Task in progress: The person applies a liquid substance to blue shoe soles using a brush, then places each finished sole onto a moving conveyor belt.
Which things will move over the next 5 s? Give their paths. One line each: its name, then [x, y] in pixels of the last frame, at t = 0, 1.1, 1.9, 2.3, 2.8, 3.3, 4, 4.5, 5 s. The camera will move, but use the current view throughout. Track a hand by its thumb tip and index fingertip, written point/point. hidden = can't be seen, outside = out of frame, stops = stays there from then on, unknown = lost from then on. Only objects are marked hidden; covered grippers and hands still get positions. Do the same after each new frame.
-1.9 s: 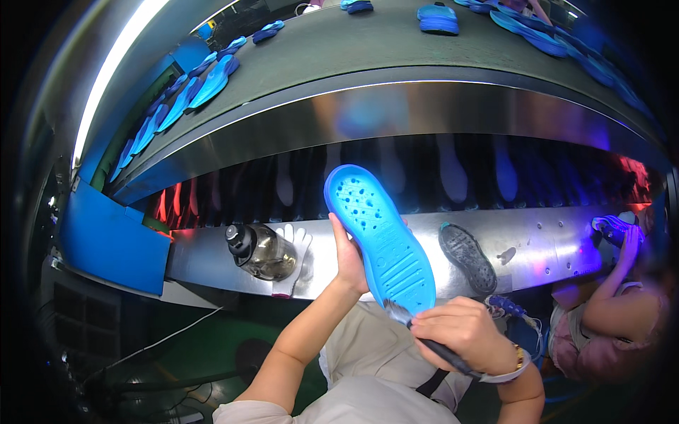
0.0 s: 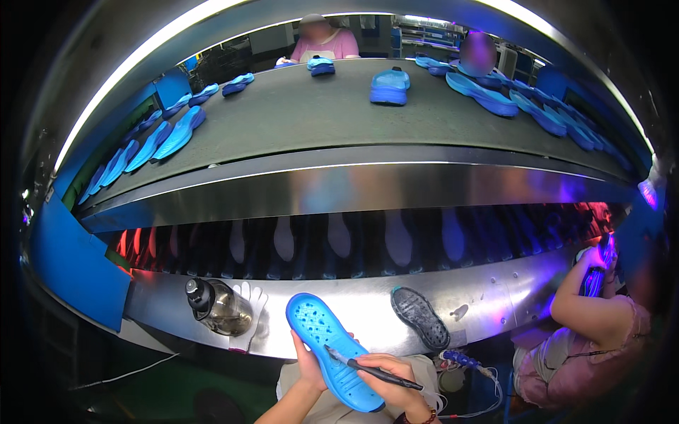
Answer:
black-handled glue brush: [373, 371] [378, 367] [380, 369] [368, 362] [371, 356] [436, 316] [457, 342] [451, 353] [438, 337]
blue shoe sole: [334, 352] [340, 349] [344, 346] [327, 344] [316, 336] [364, 282] [346, 268] [338, 254] [390, 232]
left hand: [290, 330]/[342, 322] [296, 330]/[344, 321] [298, 327]/[346, 322] [285, 321]/[333, 314] [281, 312]/[324, 304] [308, 255]/[395, 248] [280, 246]/[369, 224] [272, 237]/[362, 214] [328, 272]/[395, 249]
right hand: [362, 372]/[363, 360] [365, 370]/[364, 358] [364, 377]/[364, 360] [357, 368]/[352, 354] [360, 363]/[353, 351] [424, 324]/[426, 306] [427, 363]/[428, 349] [431, 360]/[430, 347] [431, 344]/[430, 326]

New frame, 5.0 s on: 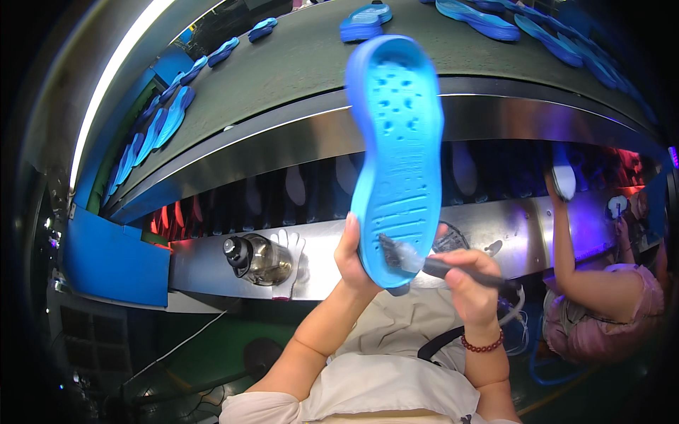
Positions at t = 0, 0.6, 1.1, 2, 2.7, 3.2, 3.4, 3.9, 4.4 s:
black-handled glue brush: [451, 271] [458, 274] [470, 303] [492, 244] [494, 271] [498, 263] [495, 264] [503, 266] [494, 220]
blue shoe sole: [398, 164] [417, 160] [447, 249] [438, 231] [222, 89] [195, 99] stops
blue shoe sole: [365, 22] [365, 22] [365, 22] [365, 22] [365, 22] [351, 21] [350, 29] [339, 176] [439, 251]
left hand: [333, 210]/[399, 181] [360, 187]/[403, 179] [417, 220]/[434, 241] [397, 219]/[425, 229] [186, 157]/[215, 118] [361, 32]/[336, 10] [371, 50]/[351, 38] [312, 242]/[355, 212] [396, 224]/[463, 235]
right hand: [445, 279]/[443, 260] [440, 290]/[438, 276] [453, 312]/[443, 307] [479, 250]/[473, 239] [503, 272]/[494, 260] [505, 260]/[492, 252] [496, 264]/[496, 249] [501, 267]/[500, 255] [491, 221]/[487, 210]

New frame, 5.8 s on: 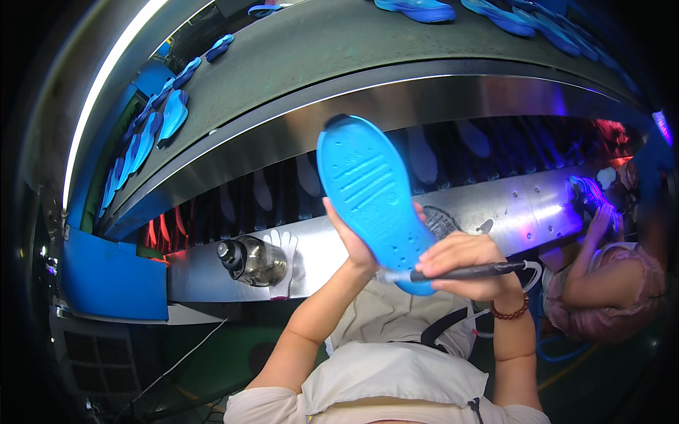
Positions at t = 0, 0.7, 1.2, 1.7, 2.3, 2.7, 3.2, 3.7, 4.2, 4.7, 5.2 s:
black-handled glue brush: [456, 273] [461, 255] [457, 284] [472, 277] [453, 246] [452, 287] [450, 296] [454, 252] [447, 269] [468, 267] [487, 256]
blue shoe sole: [377, 204] [367, 176] [448, 212] [419, 244] [392, 240] [376, 238] [356, 214] [394, 159] [403, 145] [451, 218] [428, 234]
left hand: [322, 200]/[400, 183] [309, 183]/[389, 158] [399, 208]/[430, 211] [386, 222]/[410, 235] [336, 210]/[397, 198] [312, 212]/[375, 192] [285, 189]/[355, 162] [349, 192]/[391, 175] [352, 169]/[395, 158] [413, 193]/[433, 209] [411, 203]/[424, 220]
right hand: [436, 272]/[431, 260] [456, 262]/[451, 248] [446, 290]/[435, 278] [469, 287]/[459, 279] [440, 254]/[436, 239] [432, 292]/[425, 280] [442, 296]/[436, 282] [435, 267]/[434, 251] [437, 278]/[432, 266] [458, 278]/[448, 269] [484, 266]/[473, 258]

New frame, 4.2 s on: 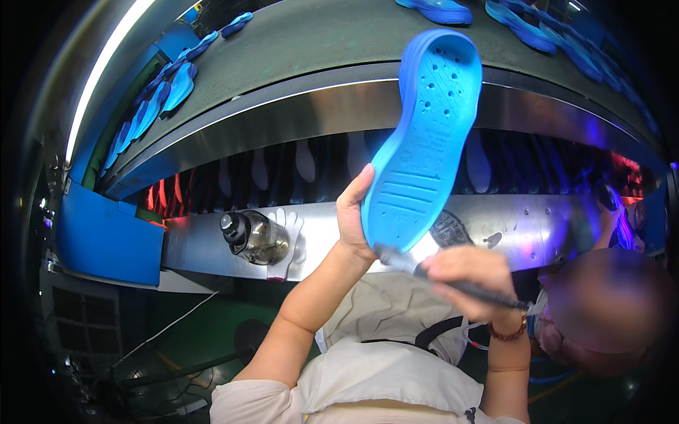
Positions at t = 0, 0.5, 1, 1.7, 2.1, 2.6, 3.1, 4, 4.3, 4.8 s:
black-handled glue brush: [451, 282] [471, 284] [490, 275] [496, 226] [455, 281] [500, 253] [499, 262] [517, 245] [494, 217] [458, 306]
blue shoe sole: [424, 146] [461, 229] [437, 241] [437, 225] [416, 218] [226, 58] stops
blue shoe sole: [435, 10] [435, 10] [435, 10] [435, 10] [435, 10] [435, 10] [435, 10] [410, 233] [440, 246] [407, 226]
left hand: [370, 166]/[416, 161] [429, 200]/[445, 217] [426, 212]/[434, 227] [405, 210]/[430, 216] [372, 212]/[397, 212] [250, 66]/[284, 46] [460, 33]/[443, 11] [368, 239]/[424, 231] [392, 220]/[454, 226] [362, 208]/[423, 211]
right hand: [439, 289]/[437, 277] [459, 292]/[452, 283] [485, 284]/[477, 274] [484, 224]/[478, 216] [464, 270]/[457, 257] [515, 250]/[503, 235] [508, 257]/[500, 246] [518, 244]/[515, 234] [484, 215]/[482, 205] [446, 304]/[443, 293]

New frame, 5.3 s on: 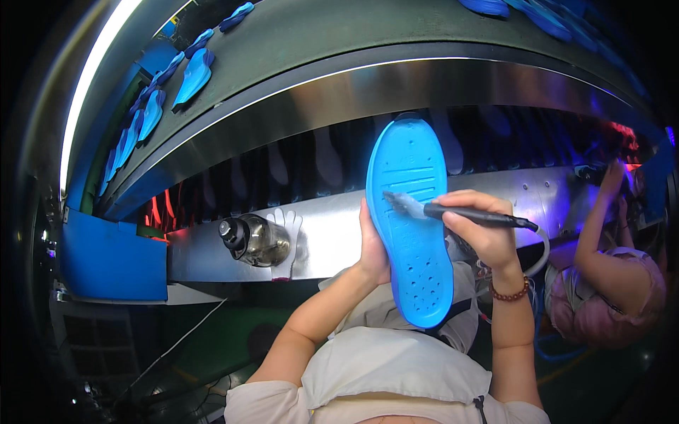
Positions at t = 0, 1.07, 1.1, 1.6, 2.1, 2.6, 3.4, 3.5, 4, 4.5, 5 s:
black-handled glue brush: [459, 213] [475, 252] [474, 243] [466, 230] [484, 268] [494, 280] [464, 229] [456, 223] [452, 300] [468, 239] [450, 282]
blue shoe sole: [412, 220] [346, 157] [349, 157] [397, 120] [458, 217] [423, 234] [405, 220] [407, 219] [373, 199] [369, 146] [404, 129]
left hand: [356, 198]/[423, 194] [276, 173]/[355, 130] [276, 172]/[355, 129] [336, 201]/[410, 156] [414, 205]/[442, 218] [382, 208]/[410, 225] [347, 187]/[411, 180] [353, 189]/[411, 181] [307, 179]/[376, 151] [305, 171]/[367, 142] [348, 180]/[398, 157]
right hand: [440, 233]/[434, 217] [460, 262]/[459, 245] [457, 263]/[455, 246] [461, 246]/[455, 228] [470, 288]/[460, 278] [484, 281]/[478, 275] [451, 236]/[446, 219] [442, 233]/[439, 217] [438, 289]/[432, 274] [463, 253]/[459, 232] [440, 281]/[438, 262]

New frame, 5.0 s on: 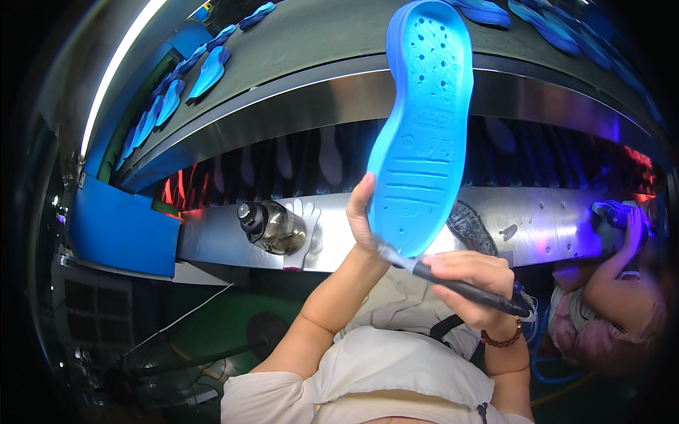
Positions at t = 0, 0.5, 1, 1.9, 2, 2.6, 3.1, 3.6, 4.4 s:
black-handled glue brush: [454, 283] [452, 312] [487, 295] [522, 199] [520, 196] [509, 239] [497, 250] stops
blue shoe sole: [424, 132] [462, 151] [450, 241] [437, 214] [437, 219] [256, 34] stops
left hand: [367, 175]/[416, 158] [387, 153]/[436, 158] [431, 208]/[437, 226] [397, 202]/[425, 210] [398, 205]/[426, 213] [231, 99]/[265, 66] [394, 248]/[381, 229] [391, 247]/[380, 228] unknown
right hand: [445, 281]/[444, 261] [441, 307]/[437, 295] [479, 293]/[467, 285] [509, 198]/[503, 192] [507, 197]/[503, 189] [517, 239]/[513, 232] [494, 241]/[492, 237] [485, 241]/[485, 237] [494, 244]/[493, 241]

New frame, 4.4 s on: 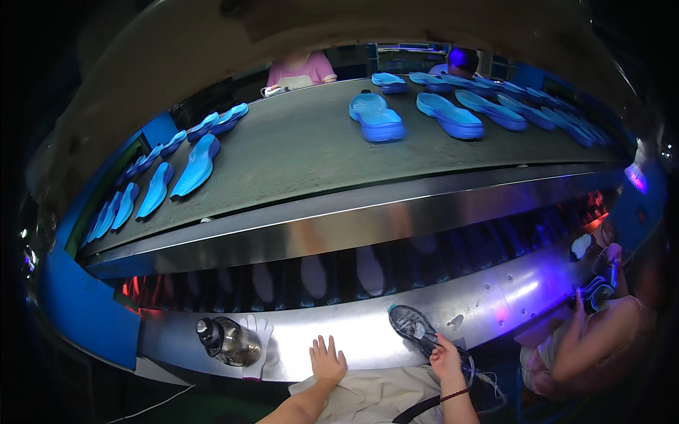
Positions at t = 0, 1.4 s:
right hand: [439, 337]/[437, 334] [434, 337]/[425, 340]

